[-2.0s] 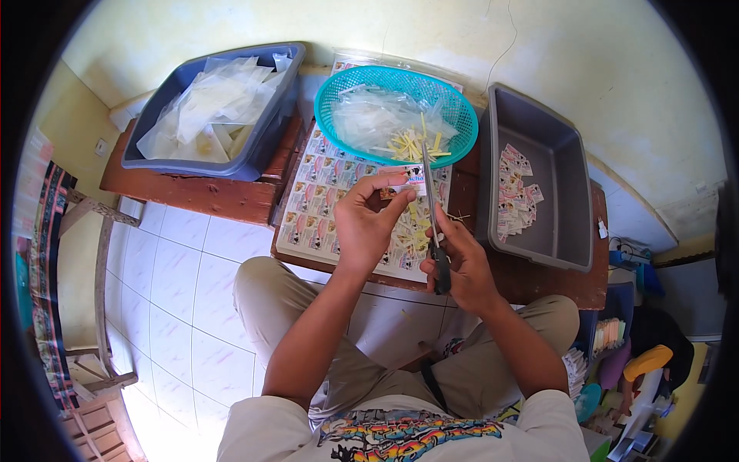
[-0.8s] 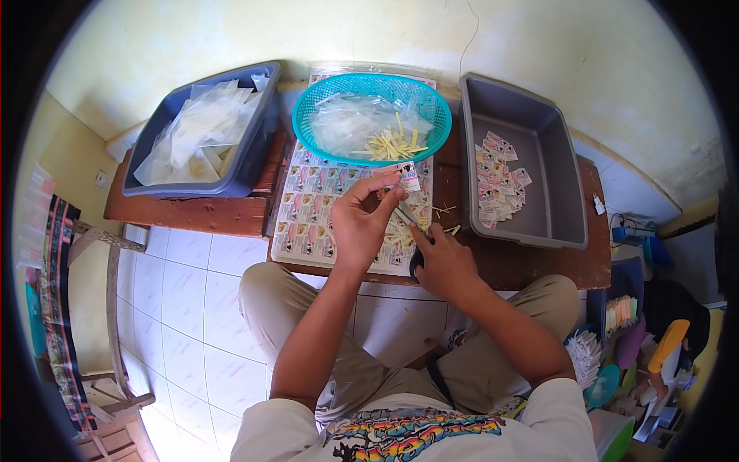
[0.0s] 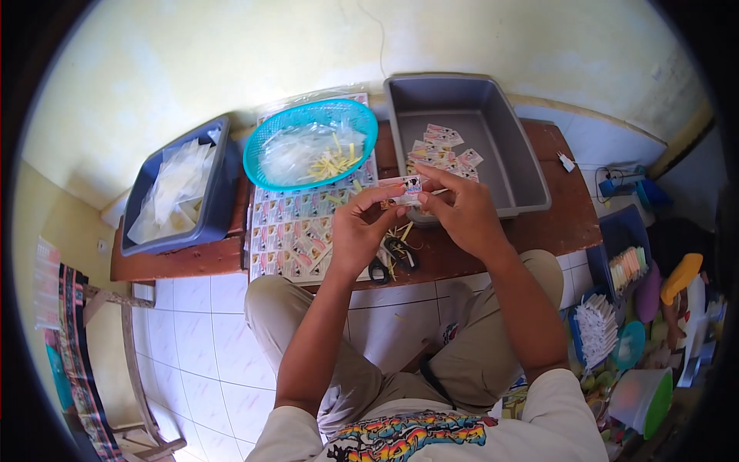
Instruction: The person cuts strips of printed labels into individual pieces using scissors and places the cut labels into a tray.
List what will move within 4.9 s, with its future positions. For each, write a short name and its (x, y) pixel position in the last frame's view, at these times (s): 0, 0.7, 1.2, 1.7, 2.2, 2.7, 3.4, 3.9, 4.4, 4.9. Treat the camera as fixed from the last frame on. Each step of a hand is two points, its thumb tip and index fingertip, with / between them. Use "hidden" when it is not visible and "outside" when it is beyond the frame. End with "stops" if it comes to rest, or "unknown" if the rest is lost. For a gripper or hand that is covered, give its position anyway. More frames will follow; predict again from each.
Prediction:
small pink printed label: (401, 191) (447, 162) (443, 156) (445, 161) (444, 168) hidden hidden hidden hidden hidden
left hand: (401, 209)/(402, 190) (437, 189)/(434, 154) (440, 179)/(433, 148) (442, 181)/(436, 152) (441, 185)/(435, 155) (409, 169)/(403, 155) (322, 229)/(310, 213) (316, 264)/(291, 233) (314, 265)/(293, 233) (307, 264)/(290, 232)
right hand: (425, 196)/(421, 166) (468, 171)/(459, 147) (462, 164)/(454, 149) (464, 168)/(458, 151) (467, 175)/(466, 153) (448, 158)/(447, 135) (352, 219)/(342, 193) (327, 244)/(321, 225) (323, 247)/(322, 227) (323, 232)/(321, 211)

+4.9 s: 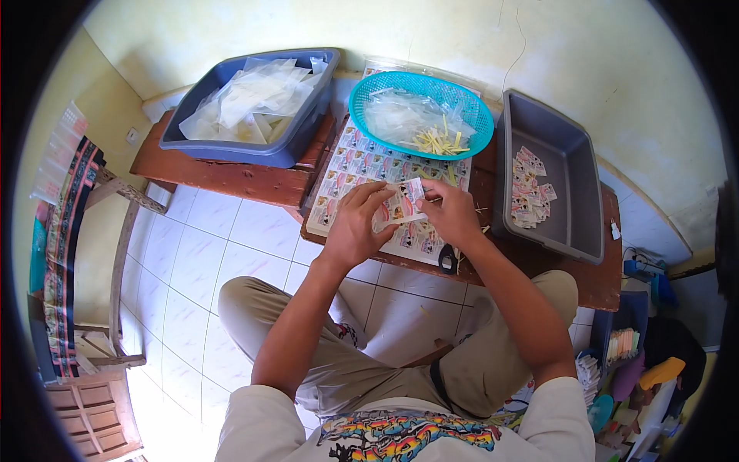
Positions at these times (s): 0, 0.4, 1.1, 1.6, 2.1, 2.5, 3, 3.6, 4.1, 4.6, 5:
short strip of printed labels: (402, 202) (407, 198) (406, 200) (415, 198) (412, 196) (395, 174) (411, 181) (420, 187) stops
left hand: (392, 228)/(392, 190) (385, 206)/(384, 190) (387, 208)/(387, 195) (396, 204)/(395, 191) (392, 203)/(391, 190) (377, 186)/(373, 174) (392, 190)/(388, 177) (402, 200)/(397, 184) stops
right hand: (418, 203)/(421, 181) (425, 200)/(425, 180) (441, 240)/(446, 211) (455, 259)/(455, 221) (455, 261)/(456, 223) (446, 279)/(456, 227) (439, 279)/(439, 227) (432, 272)/(433, 221) stops

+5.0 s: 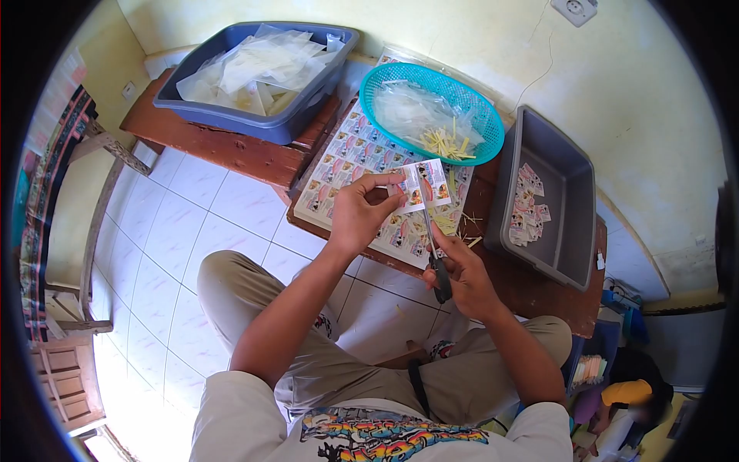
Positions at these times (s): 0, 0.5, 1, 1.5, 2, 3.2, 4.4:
black-handled scissors: (432, 244) (432, 244) (432, 243) (432, 243) (431, 237) (442, 226) (445, 240)
short strip of printed labels: (420, 186) (421, 186) (421, 186) (420, 186) (417, 187) (405, 189) (423, 187)
left hand: (402, 200)/(399, 180) (402, 199)/(400, 180) (402, 199)/(399, 181) (401, 198)/(399, 179) (400, 200)/(399, 181) (397, 192)/(399, 177) (417, 192)/(413, 176)
right hand: (423, 277)/(430, 225) (422, 277)/(431, 224) (422, 278)/(430, 224) (424, 276)/(430, 224) (425, 273)/(431, 222) (437, 260)/(442, 215) (446, 218)/(444, 200)

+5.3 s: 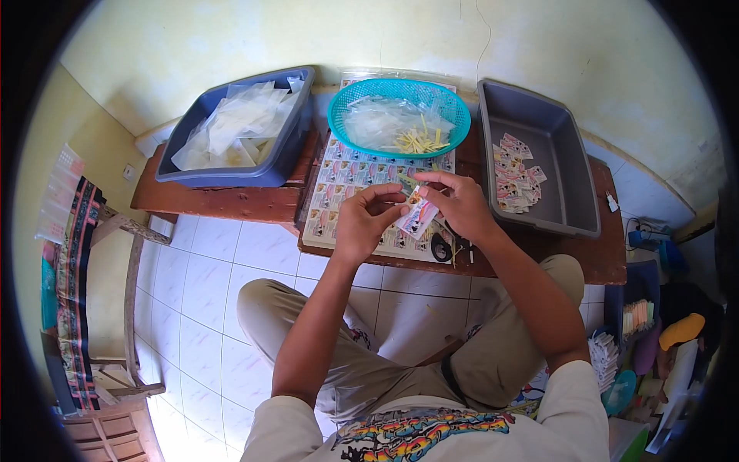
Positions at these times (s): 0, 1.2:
short strip of printed labels: (418, 214) (404, 181)
single printed label piece: (419, 216) (406, 183)
left hand: (404, 207)/(399, 189) (410, 193)/(408, 182)
right hand: (422, 193)/(417, 181) (442, 221)/(447, 194)

